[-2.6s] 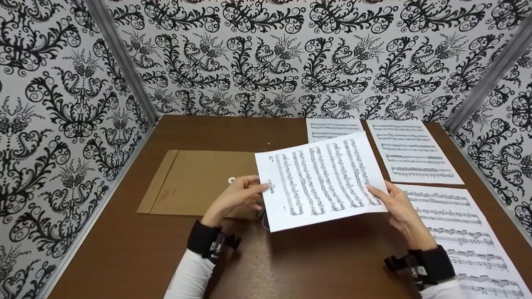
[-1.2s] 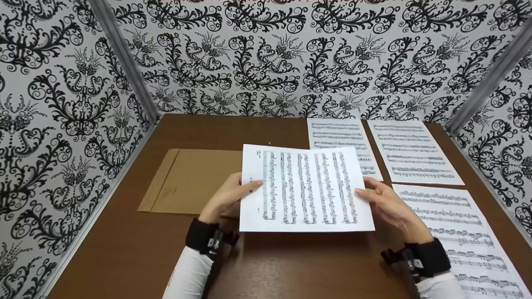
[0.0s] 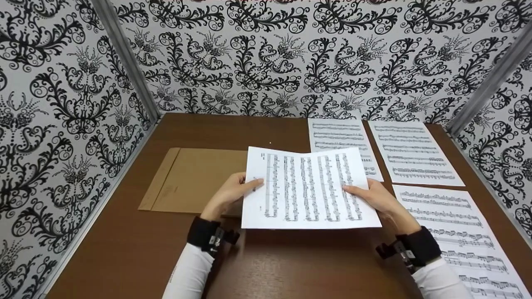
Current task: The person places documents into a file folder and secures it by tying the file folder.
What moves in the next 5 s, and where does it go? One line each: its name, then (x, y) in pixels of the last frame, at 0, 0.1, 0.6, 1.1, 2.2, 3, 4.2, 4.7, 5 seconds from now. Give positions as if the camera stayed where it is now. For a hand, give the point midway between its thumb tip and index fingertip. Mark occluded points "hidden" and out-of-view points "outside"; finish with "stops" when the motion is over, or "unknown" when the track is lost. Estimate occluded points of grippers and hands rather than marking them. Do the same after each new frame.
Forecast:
sheet music page with title: (309, 188) (310, 186) (313, 178) (316, 176) (314, 178) (311, 175) (301, 174) (293, 176) (290, 177)
left hand: (265, 184) (263, 182) (255, 179) (257, 183) (256, 187) (257, 193) (257, 190) stops
right hand: (343, 189) (345, 187) (348, 180) (350, 175) (345, 175) (342, 175) (328, 175) (317, 177) (311, 177)

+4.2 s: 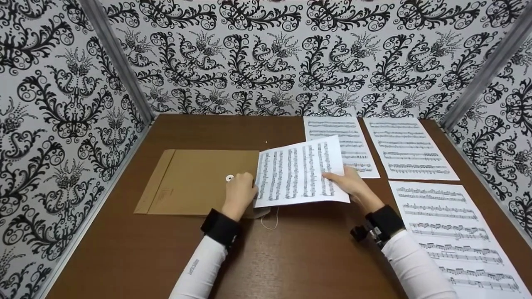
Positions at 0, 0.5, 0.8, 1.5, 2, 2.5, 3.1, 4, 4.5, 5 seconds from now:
sheet music page with title: (298, 173) (290, 175) (287, 176) (282, 177) (280, 178) (279, 179) (279, 178) (276, 179) (272, 179) (268, 181)
right hand: (325, 173) (314, 175) (308, 175) (295, 177) (288, 178) (286, 177) (295, 176) (293, 181) (283, 180) (277, 181)

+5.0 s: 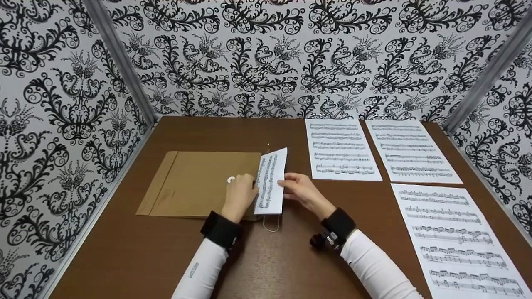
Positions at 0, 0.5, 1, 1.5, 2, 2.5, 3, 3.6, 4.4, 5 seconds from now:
sheet music page with title: (270, 183) (268, 182) (268, 183) (267, 183) (266, 184) (264, 183) (261, 182) (258, 180) hidden hidden
right hand: (279, 183) (275, 183) (274, 184) (273, 185) (272, 186) (267, 186) (261, 187) (256, 186) (255, 187) (252, 188)

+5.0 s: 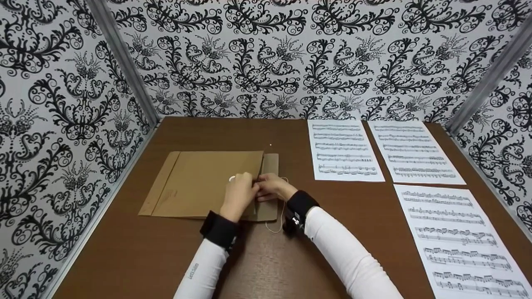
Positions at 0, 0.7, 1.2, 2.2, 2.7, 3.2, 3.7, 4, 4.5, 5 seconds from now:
left hand: (255, 188) (254, 188) (257, 187) (262, 191) (280, 191) (300, 202) (306, 208) (306, 211) (306, 209) (308, 206)
right hand: (254, 189) (255, 187) (261, 186) (283, 183) (311, 177) (345, 169) (360, 172) (363, 174) (364, 178) (363, 184)

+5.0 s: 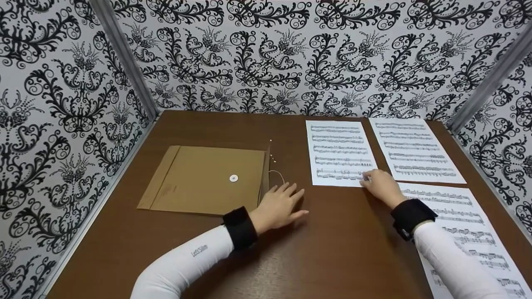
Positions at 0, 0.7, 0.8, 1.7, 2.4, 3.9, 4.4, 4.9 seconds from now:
sheet music page: (343, 152) (338, 162) (338, 162) (336, 178) (337, 187) (338, 191) stops
left hand: (308, 203) (307, 202) (307, 202) (308, 206) (308, 211) (307, 216) stops
right hand: (363, 181) (361, 194) (361, 195) (361, 215) (361, 228) (371, 187) stops

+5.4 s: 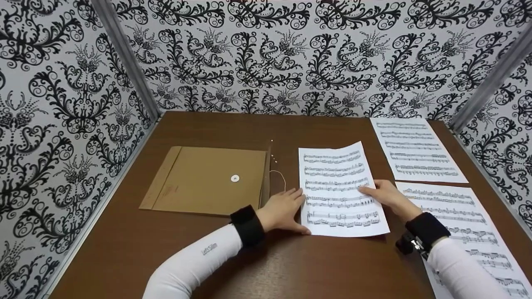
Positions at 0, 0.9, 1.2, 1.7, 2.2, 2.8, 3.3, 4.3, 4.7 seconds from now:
sheet music page: (340, 190) (343, 184) (345, 182) (346, 180) (344, 180) (336, 181) (329, 181) (315, 190) (312, 188)
left hand: (308, 216) (308, 216) (308, 216) (311, 210) (308, 201) (299, 192) (290, 187) (269, 185) (260, 184)
right hand: (360, 191) (362, 187) (364, 186) (366, 185) (363, 184) (358, 182) (352, 182) (358, 177) (359, 178)

